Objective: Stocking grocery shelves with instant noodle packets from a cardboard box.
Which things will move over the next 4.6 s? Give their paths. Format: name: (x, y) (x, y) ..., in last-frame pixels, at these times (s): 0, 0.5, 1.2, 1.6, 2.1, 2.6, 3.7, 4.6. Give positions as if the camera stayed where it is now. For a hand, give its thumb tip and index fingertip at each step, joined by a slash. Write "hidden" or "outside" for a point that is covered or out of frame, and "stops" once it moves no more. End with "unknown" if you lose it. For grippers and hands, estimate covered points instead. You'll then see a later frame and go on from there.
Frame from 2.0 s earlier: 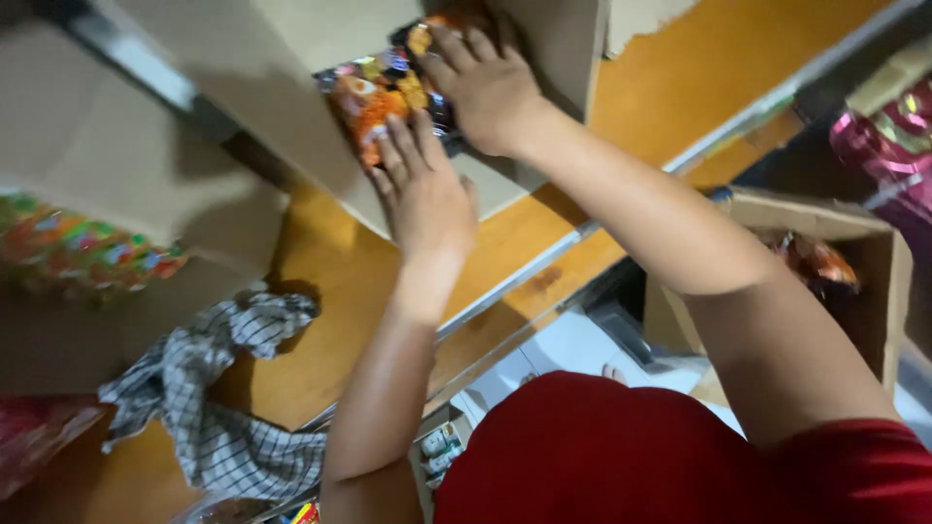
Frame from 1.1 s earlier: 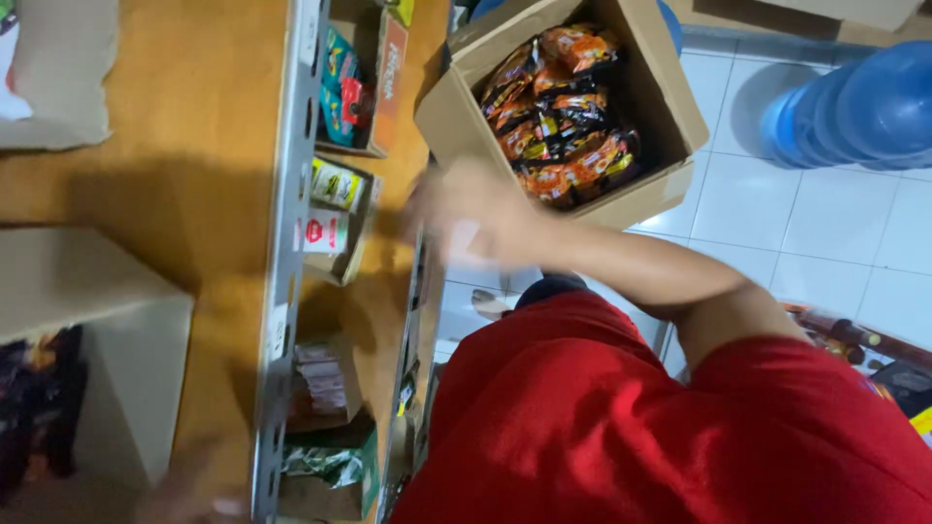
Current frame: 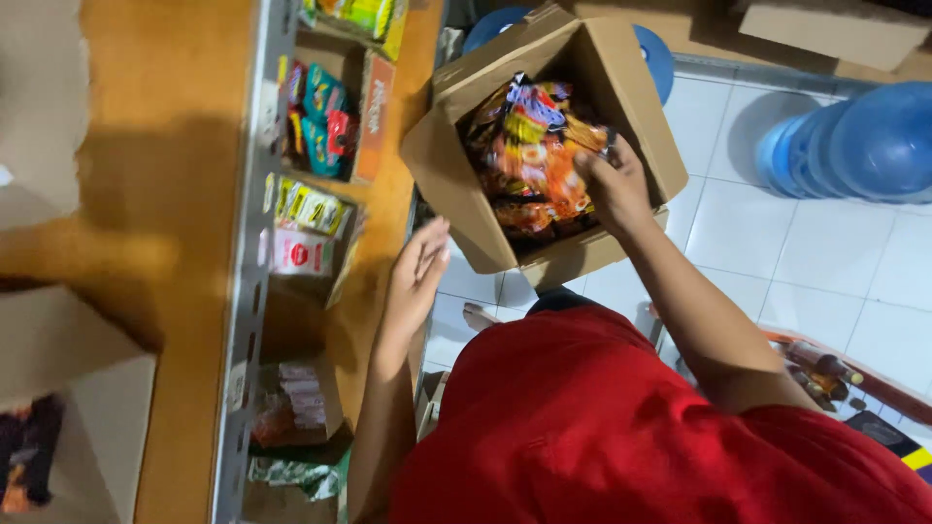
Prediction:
black and orange noodle packet: (542, 153) (418, 256) outside outside outside hidden hidden outside
black and orange noodle packet: hidden hidden hidden hidden hidden (537, 329) (558, 239) (371, 467)
left hand: (445, 255)/(443, 227) (386, 272)/(388, 244) outside/(139, 495) outside (80, 520)/(51, 522) outside (451, 339)/(448, 312) (368, 384)/(362, 363)
right hand: (579, 156)/(582, 133) (482, 259)/(471, 203) (247, 471)/outside outside outside outside (569, 236)/(591, 220) (449, 407)/(413, 351)

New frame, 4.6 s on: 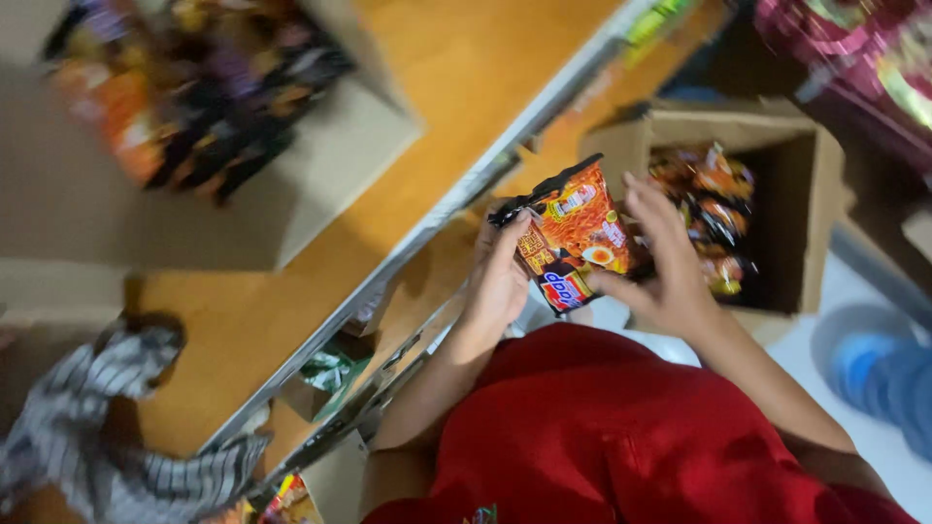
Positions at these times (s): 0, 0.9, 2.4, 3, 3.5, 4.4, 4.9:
black and orange noodle packet: (569, 233) (47, 37) hidden hidden hidden outside outside
black and orange noodle packet: hidden hidden (698, 289) (696, 285) (635, 283) (252, 238) outside
left hand: (522, 222)/(523, 206) (269, 236)/(184, 205) (550, 289)/(558, 277) (608, 305)/(621, 269) (622, 307)/(614, 276) (310, 277)/(267, 243) (319, 264)/(272, 231)
right hand: (595, 270)/(628, 188) (258, 44)/outside (715, 289)/(734, 276) (720, 302)/(717, 296) (681, 265)/(691, 238) (331, 271)/(278, 197) (80, 138)/outside

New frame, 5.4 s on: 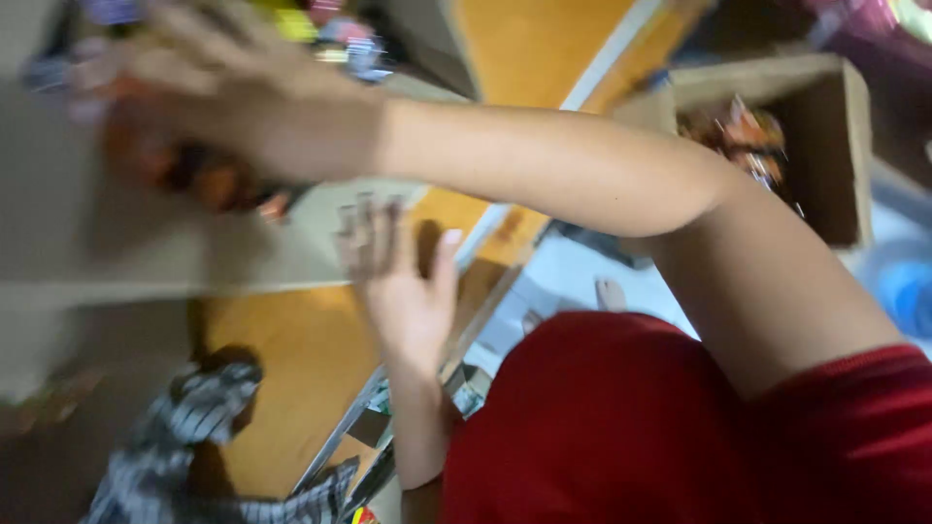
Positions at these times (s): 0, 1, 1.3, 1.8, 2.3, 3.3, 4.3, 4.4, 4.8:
black and orange noodle packet: (124, 95) hidden hidden hidden (54, 208) stops
black and orange noodle packet: hidden (696, 179) (719, 174) (777, 188) (607, 274) (122, 124) hidden hidden hidden
left hand: (449, 237)/(400, 202) (656, 265)/(658, 243) (654, 253)/(655, 232) (694, 232)/(677, 201) (563, 261)/(556, 236) (425, 277)/(350, 255) (426, 365)/(402, 340) (450, 412)/(444, 381) (592, 326)/(601, 311)
right hand: (242, 154)/(152, 132) (679, 195)/(705, 188) (702, 196)/(728, 184) (792, 222)/(773, 190) (666, 342)/(656, 321) (230, 118)/(99, 107) (466, 376)/(443, 369) (570, 368)/(558, 355) (754, 205)/(748, 209)

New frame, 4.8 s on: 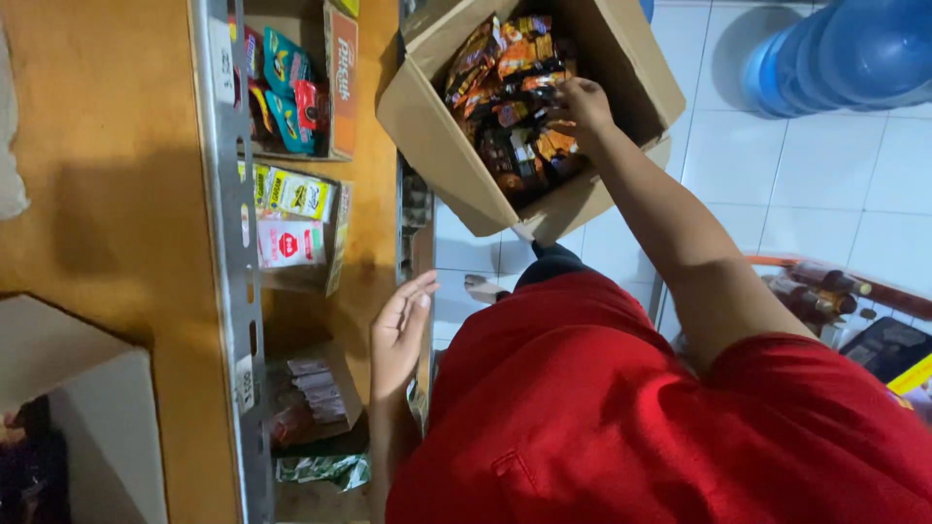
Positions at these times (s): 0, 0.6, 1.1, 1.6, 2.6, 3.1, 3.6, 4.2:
black and orange noodle packet: (536, 87) (534, 73) (437, 247) (267, 438) outside outside outside hidden
left hand: (424, 300)/(430, 278) (438, 283)/(436, 261) (454, 241)/(431, 203) (380, 341)/(348, 285) outside outside outside (364, 386)/(360, 369)
right hand: (555, 82)/(555, 86) (554, 101)/(551, 108) (504, 239)/(496, 205) (383, 251)/(344, 171) outside outside outside (412, 348)/(395, 333)

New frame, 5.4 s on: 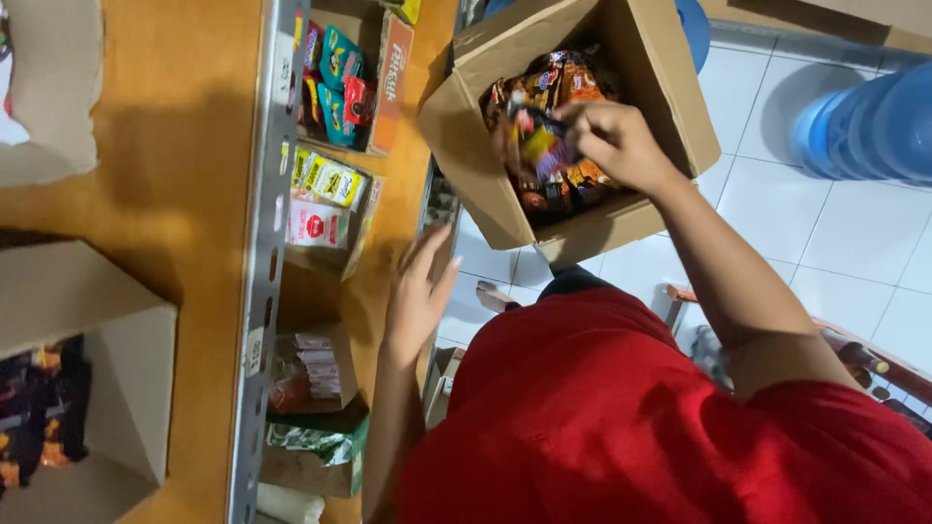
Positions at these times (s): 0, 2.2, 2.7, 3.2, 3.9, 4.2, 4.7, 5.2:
black and orange noodle packet: (536, 143) outside outside hidden hidden hidden hidden hidden
black and orange noodle packet: hidden hidden hidden hidden (574, 131) (582, 130) (525, 241) (472, 307)
left hand: (459, 261)/(444, 226) (223, 418)/(157, 415) (257, 431)/(194, 420) (311, 433)/(277, 413) (468, 338)/(466, 319) (477, 332)/(472, 315) (490, 258)/(488, 225) (422, 293)/(444, 273)
right hand: (579, 135)/(584, 140) outside outside (212, 511)/(164, 515) (576, 169)/(583, 134) (572, 162)/(579, 139) (548, 310)/(537, 282) (494, 306)/(483, 262)

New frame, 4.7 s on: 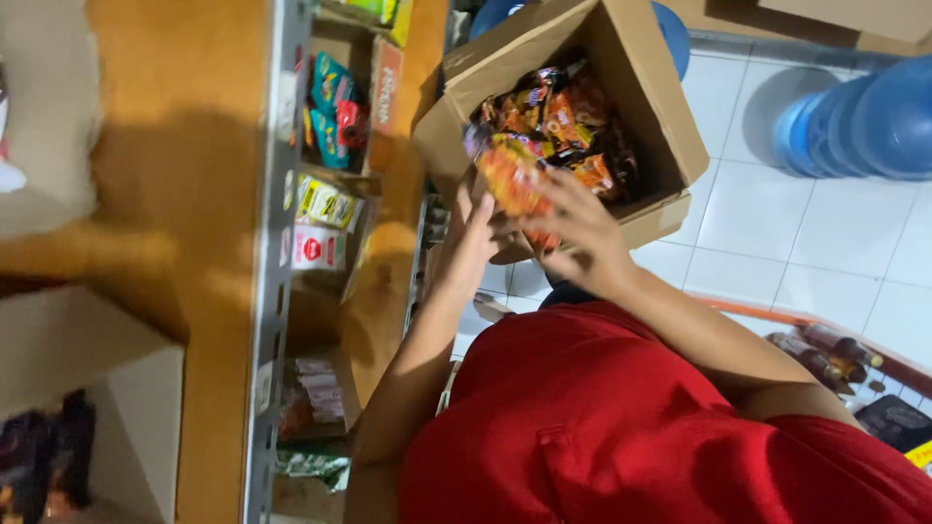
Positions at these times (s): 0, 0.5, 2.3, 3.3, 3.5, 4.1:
black and orange noodle packet: (515, 182) (461, 247) outside hidden hidden hidden
black and orange noodle packet: (593, 175) (593, 175) (593, 175) (593, 175) (593, 175) (596, 214)
left hand: (479, 201)/(477, 171) (409, 232)/(431, 213) (197, 455)/(82, 503) (441, 328)/(439, 307) (455, 319)/(452, 302) (476, 306)/(470, 285)
right hand: (539, 251)/(528, 221) (484, 241)/(472, 197) outside (615, 136)/(617, 126) (609, 158)/(610, 145) (592, 206)/(597, 202)

